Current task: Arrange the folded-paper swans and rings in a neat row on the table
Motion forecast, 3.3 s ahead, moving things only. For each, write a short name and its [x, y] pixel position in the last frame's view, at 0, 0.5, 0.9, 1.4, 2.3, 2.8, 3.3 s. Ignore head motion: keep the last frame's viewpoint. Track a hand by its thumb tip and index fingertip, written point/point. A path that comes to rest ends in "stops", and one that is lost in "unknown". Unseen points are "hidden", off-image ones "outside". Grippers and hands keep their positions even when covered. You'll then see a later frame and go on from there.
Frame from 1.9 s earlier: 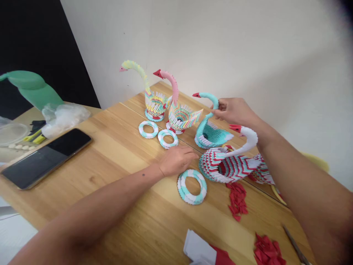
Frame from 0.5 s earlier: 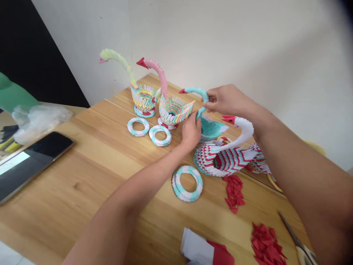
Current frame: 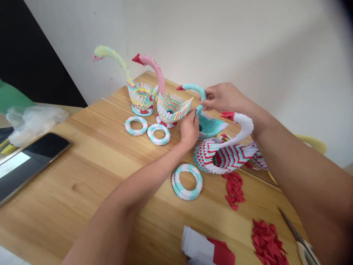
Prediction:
left hand: [197, 115]/[201, 108] [202, 116]/[200, 108] [200, 112]/[202, 109] [200, 112]/[203, 108] [202, 111]/[202, 106] [201, 111]/[203, 107] [205, 119]/[200, 116]
right hand: [204, 103]/[208, 105] [205, 102]/[210, 104] [206, 102]/[209, 106] [204, 104]/[208, 107] [204, 101]/[208, 106] [204, 102]/[209, 108] [288, 77]/[273, 71]

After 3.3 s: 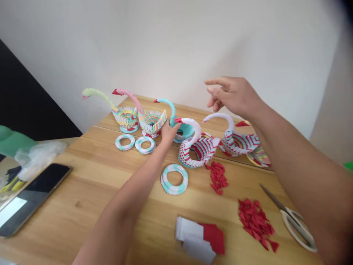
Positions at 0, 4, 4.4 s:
left hand: [179, 125]/[176, 123] [188, 158]/[180, 141] [188, 164]/[183, 142]
right hand: [207, 90]/[203, 86] [267, 168]/[266, 149] [211, 159]/[208, 146]

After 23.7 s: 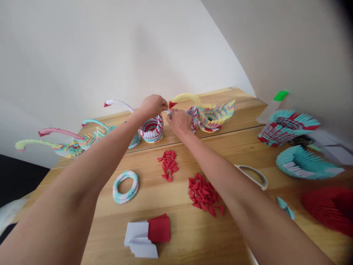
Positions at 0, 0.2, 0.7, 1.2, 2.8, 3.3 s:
left hand: [166, 108]/[166, 109] [165, 108]/[167, 109] [166, 109]/[168, 110] [166, 108]/[167, 109] [154, 188]/[164, 185] [208, 142]/[207, 131]
right hand: [169, 114]/[171, 114] [169, 114]/[172, 115] [170, 114]/[172, 116] [171, 114]/[174, 115] [230, 111]/[228, 110] unknown

